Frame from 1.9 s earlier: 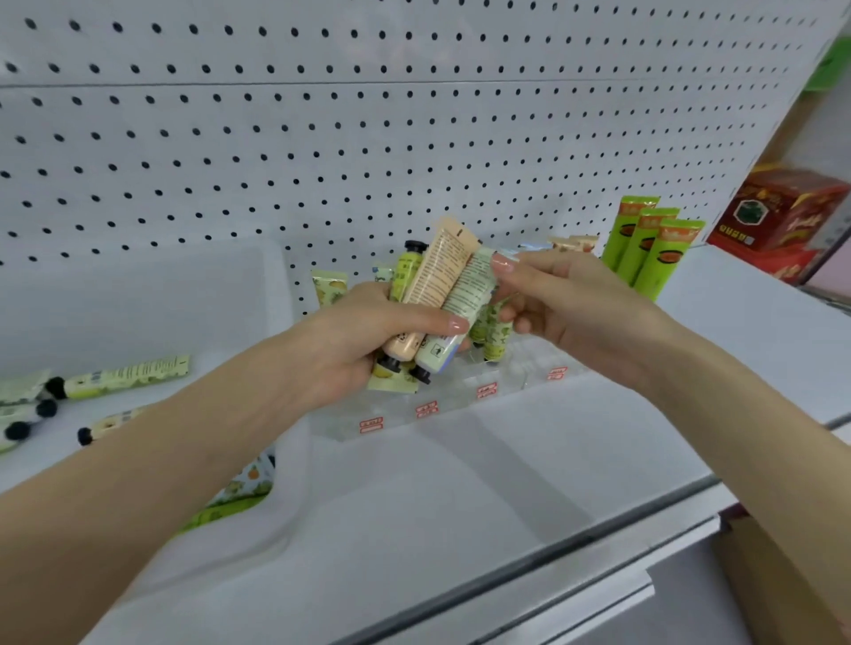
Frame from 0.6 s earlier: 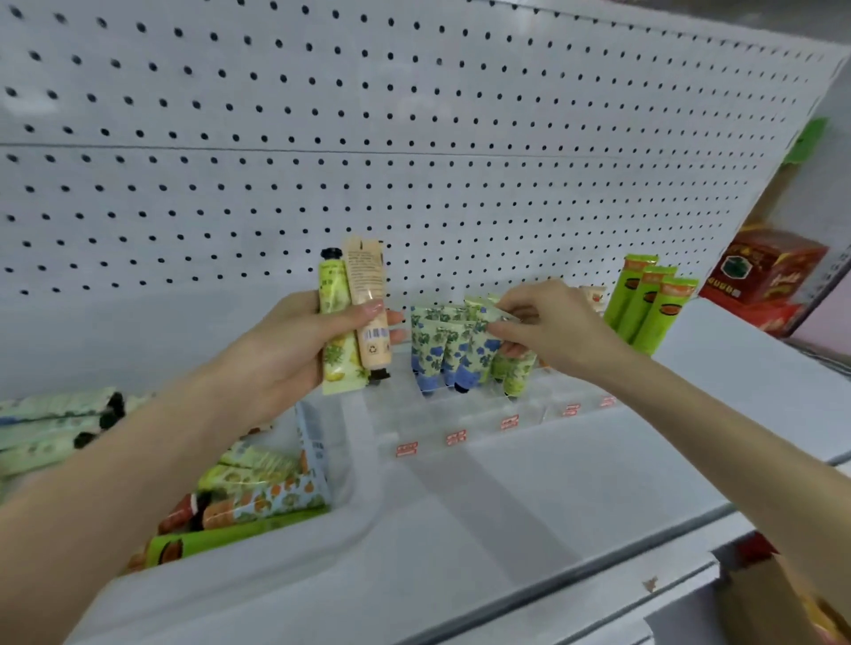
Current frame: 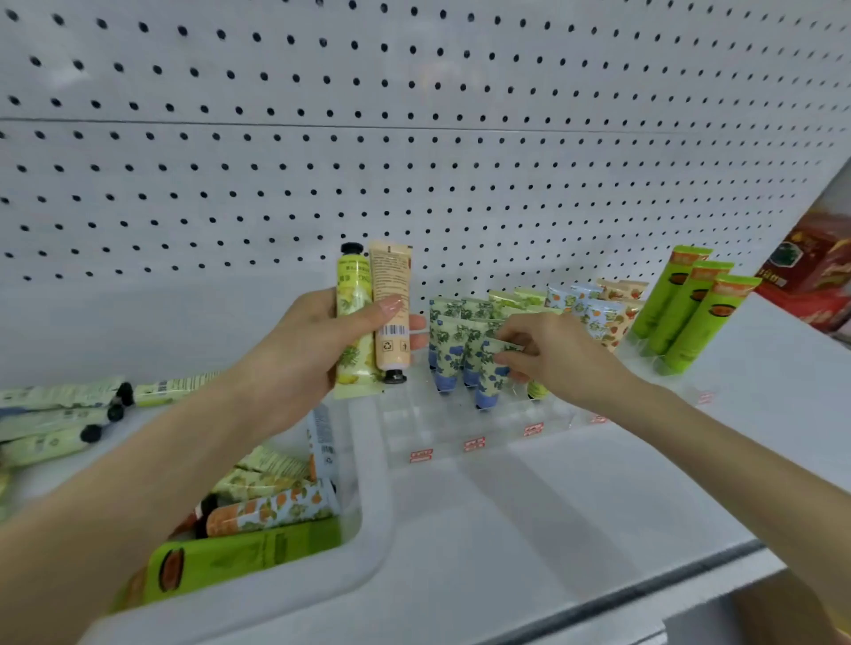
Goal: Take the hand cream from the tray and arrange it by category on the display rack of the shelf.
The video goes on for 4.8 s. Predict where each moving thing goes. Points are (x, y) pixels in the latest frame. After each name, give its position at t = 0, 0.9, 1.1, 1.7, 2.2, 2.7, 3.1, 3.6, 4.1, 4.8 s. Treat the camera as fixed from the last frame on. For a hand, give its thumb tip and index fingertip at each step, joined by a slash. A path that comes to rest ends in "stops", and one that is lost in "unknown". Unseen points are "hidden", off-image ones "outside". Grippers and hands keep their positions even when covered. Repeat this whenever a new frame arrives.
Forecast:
peach strawberry-print hand cream tube: (391, 309) (436, 335) (518, 384) (808, 405) (751, 364) (739, 323) (700, 307) (670, 309) (673, 317) (662, 321)
yellow pineapple-print hand cream tube: (354, 321) (389, 336) (441, 369) (665, 441) (622, 424) (609, 443) stops
left hand: (401, 302)/(412, 299) (444, 339)/(459, 321) (508, 384)/(521, 360) (703, 427)/(721, 424) (659, 417)/(650, 410) (623, 413)/(633, 417) (616, 409)/(630, 418) (611, 405)/(634, 416) (609, 405)/(622, 418) (606, 402)/(632, 415)
right hand: (492, 354)/(497, 347) (512, 297)/(495, 305) (543, 338)/(525, 352) (741, 361)/(704, 381) (720, 347)/(711, 349) (708, 295)/(718, 298) (673, 280)/(679, 276) (643, 283)/(648, 280) (646, 287)/(650, 283) (634, 297)/(646, 292)

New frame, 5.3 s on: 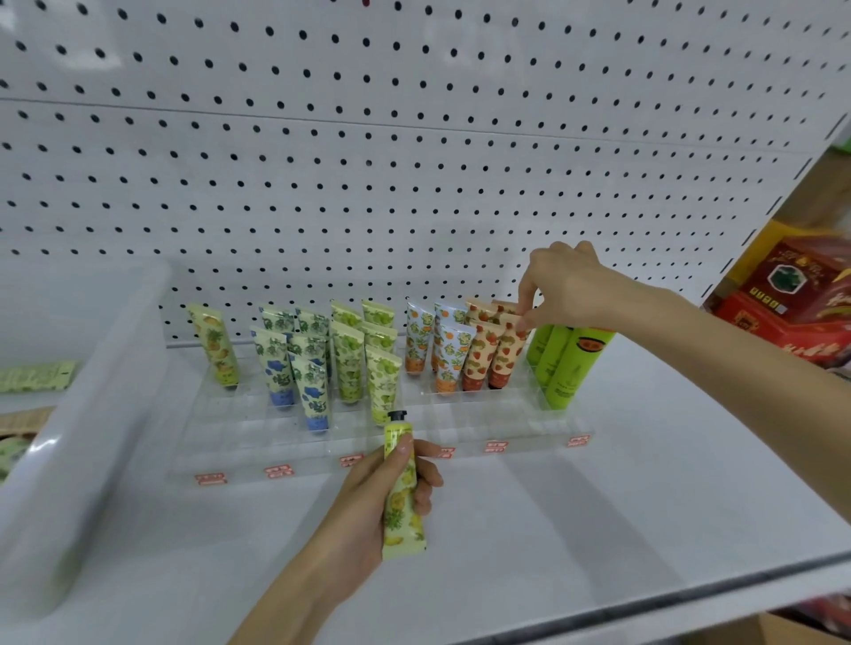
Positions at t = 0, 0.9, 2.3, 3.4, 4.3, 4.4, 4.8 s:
peach strawberry-print hand cream tube: (507, 351) (455, 388) stops
yellow pineapple-print hand cream tube: (400, 484) (224, 485) (241, 332) (233, 345) stops
left hand: (413, 438)/(443, 454) (177, 457)/(224, 427) (123, 515)/(142, 403) (163, 483)/(170, 404) (207, 476)/(202, 423) (217, 501)/(205, 425) (93, 621)/(113, 502)
right hand: (508, 322)/(520, 310) (262, 509)/(261, 519) (247, 285)/(253, 289) (241, 316)/(244, 309) (239, 315)/(256, 290) (244, 327)/(266, 297) (199, 392)/(237, 320)

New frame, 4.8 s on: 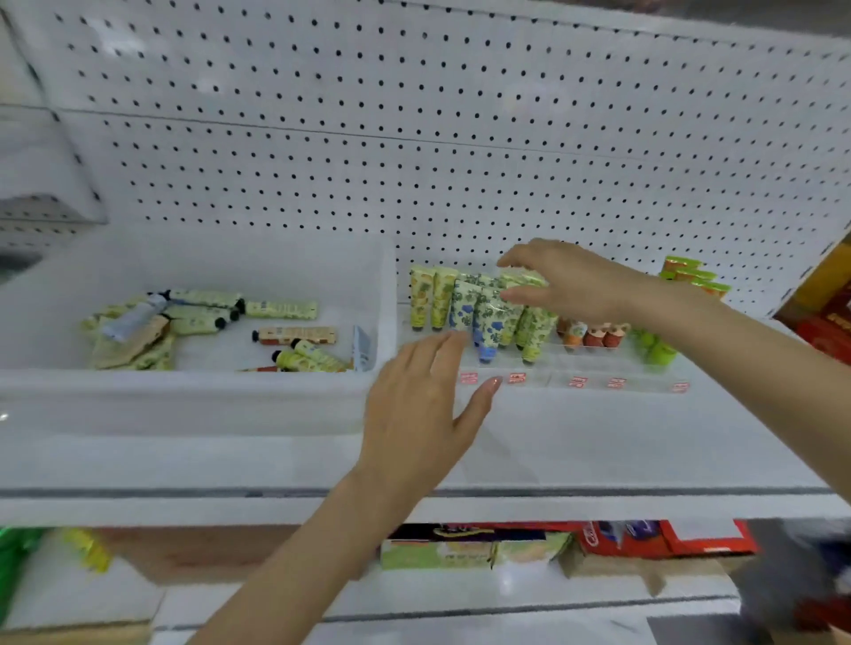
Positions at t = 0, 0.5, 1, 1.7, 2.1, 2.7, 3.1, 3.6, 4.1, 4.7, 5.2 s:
blueberry-print hand cream tube: (206, 298) (206, 298) (206, 298) (205, 292) (163, 253) (110, 228) (105, 223) (115, 215) (147, 226) (126, 246) (96, 230)
yellow pineapple-print hand cream tube: (195, 324) (195, 324) (195, 324) (195, 324) (195, 324) (195, 324) (193, 325) (186, 295) (156, 254) (139, 275) (123, 245)
left hand: (492, 372)/(465, 339) (215, 309)/(195, 267) (84, 264)/(99, 237) (63, 257)/(102, 233) (90, 244)/(119, 217) (89, 248)/(102, 261) (77, 241)/(104, 258) (101, 237)/(105, 241) (135, 244)/(160, 251) (134, 274)/(168, 277) (127, 241)/(147, 247)
right hand: (497, 293)/(496, 263) (308, 299)/(311, 267) (194, 274)/(216, 261) (221, 279)/(231, 294) (184, 228)/(206, 252) (180, 232)/(178, 250) (200, 327)/(214, 319) (202, 273)/(210, 275) (179, 224)/(173, 219) (135, 229)/(141, 238) (177, 299)/(199, 312)

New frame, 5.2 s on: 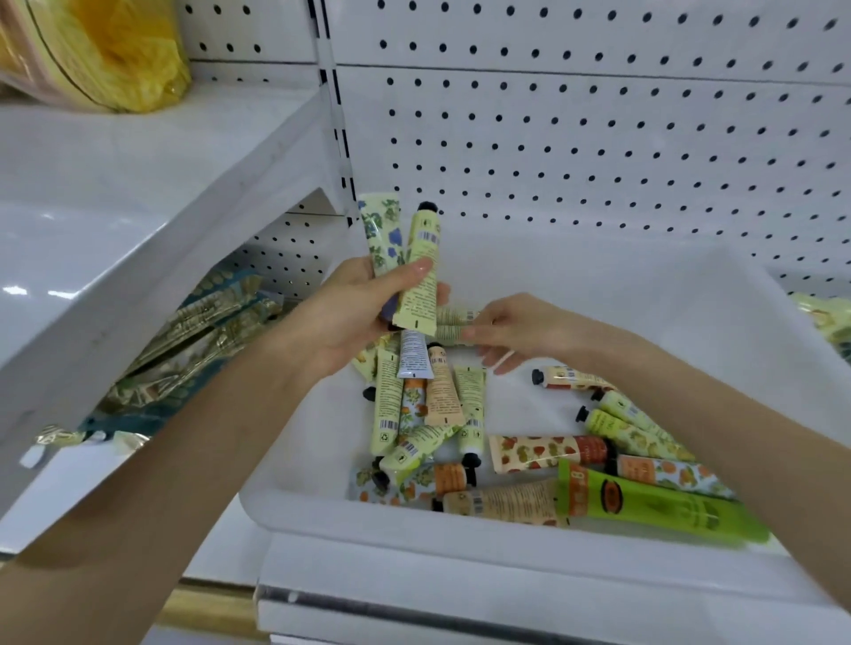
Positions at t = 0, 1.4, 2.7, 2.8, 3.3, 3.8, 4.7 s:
blueberry-print hand cream tube: (383, 246) (419, 289) (410, 251) (405, 246) (378, 219) (777, 239) outside
yellow pineapple-print hand cream tube: (419, 270) (451, 289) (430, 328) (429, 327) (435, 308) outside outside
peach strawberry-print hand cream tube: (443, 387) (471, 304) (438, 271) (434, 268) (419, 246) outside outside
light green hand cream tube: (415, 450) (415, 450) (428, 441) (428, 435) (619, 385) outside outside
left hand: (429, 265)/(441, 269) (453, 283)/(465, 304) (452, 300)/(455, 285) (449, 295)/(455, 281) (456, 253)/(452, 232) outside outside
right hand: (458, 333)/(470, 345) (483, 266)/(478, 266) (440, 433)/(439, 414) (443, 424)/(444, 405) (634, 324)/(618, 328) outside outside

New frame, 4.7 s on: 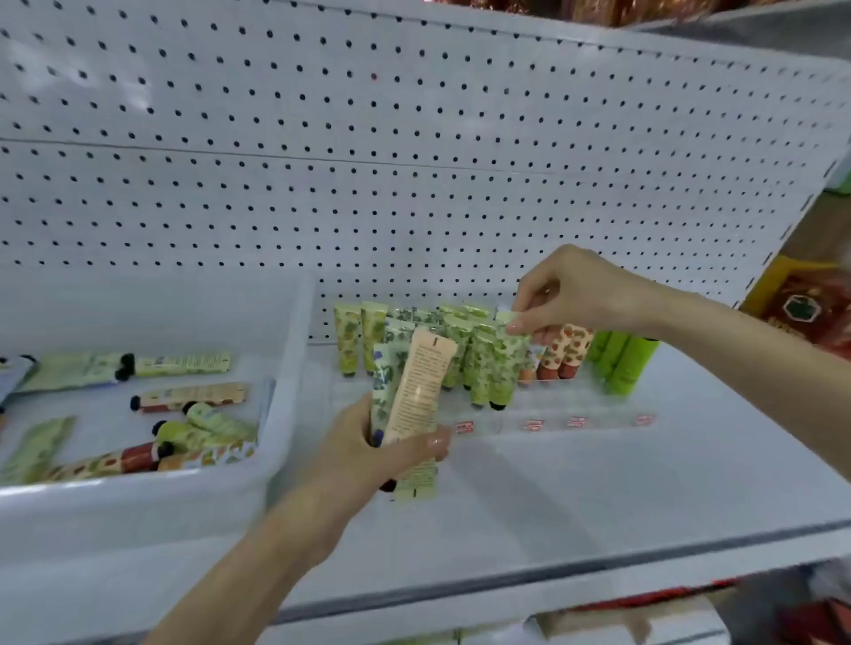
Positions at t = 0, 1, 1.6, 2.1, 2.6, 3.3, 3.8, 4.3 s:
blueberry-print hand cream tube: (386, 390) (366, 430) (373, 427) (374, 431) (427, 429) (460, 444) stops
yellow pineapple-print hand cream tube: (419, 468) (416, 470) (419, 471) (420, 475) (465, 490) (491, 453) stops
peach strawberry-print hand cream tube: (416, 402) (392, 428) (400, 430) (401, 431) (453, 434) (584, 385) (605, 350) (591, 363)
light green hand cream tube: (507, 360) (461, 362) stops
left hand: (457, 440)/(425, 402) (430, 451)/(408, 427) (435, 450)/(411, 425) (434, 450)/(412, 424) (498, 464)/(468, 436) (502, 450)/(498, 431) stops
right hand: (505, 333)/(519, 329) (458, 337)/(469, 334) (457, 340)/(468, 336) (458, 332)/(463, 321) (443, 410)/(451, 414) (588, 368)/(580, 359) (615, 337)/(623, 338) (597, 349)/(604, 348)

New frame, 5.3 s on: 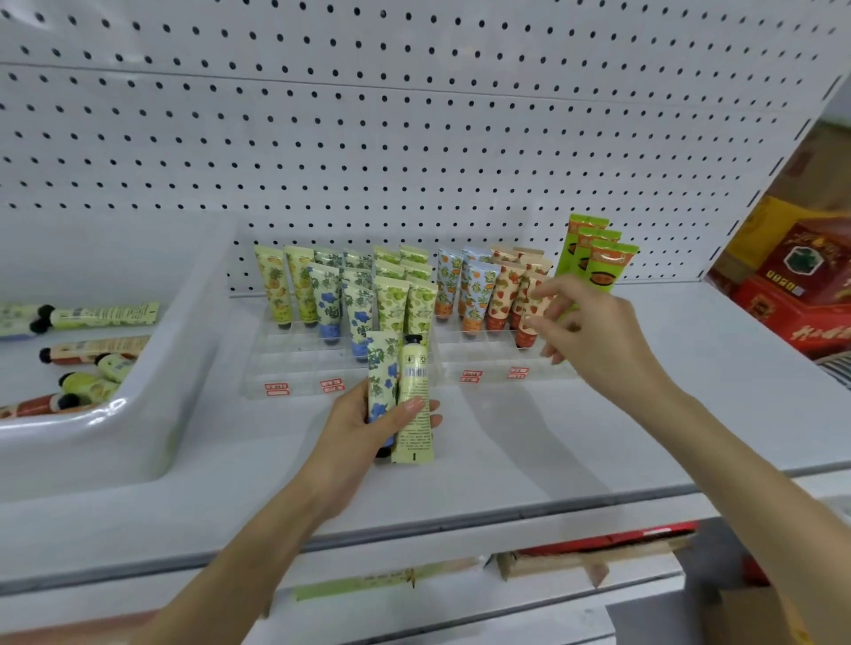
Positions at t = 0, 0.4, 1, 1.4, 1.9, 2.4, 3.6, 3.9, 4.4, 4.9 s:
blueberry-print hand cream tube: (382, 390) (354, 387) (287, 383) (277, 385) (238, 388) (221, 403) (227, 393) (223, 392) (234, 394) (304, 290)
yellow pineapple-print hand cream tube: (414, 400) (394, 392) (362, 384) (359, 389) (314, 356) (275, 273) (286, 298) (282, 297) (251, 293) (251, 293)
left hand: (418, 401)/(419, 373) (392, 391)/(403, 365) (324, 375)/(342, 370) (315, 396)/(325, 381) (273, 390)/(284, 375) (222, 376)/(239, 426) (232, 377)/(237, 426) (233, 375)/(237, 424) (232, 382)/(268, 391) (250, 391)/(253, 350)
right hand: (530, 317)/(532, 299) (404, 433)/(408, 435) (388, 410)/(379, 384) (375, 398)/(398, 362) (343, 333)/(352, 342) (277, 238)/(294, 244) (285, 266)/(298, 264) (273, 253)/(291, 251) (234, 356)/(258, 366) (315, 253)/(325, 276)

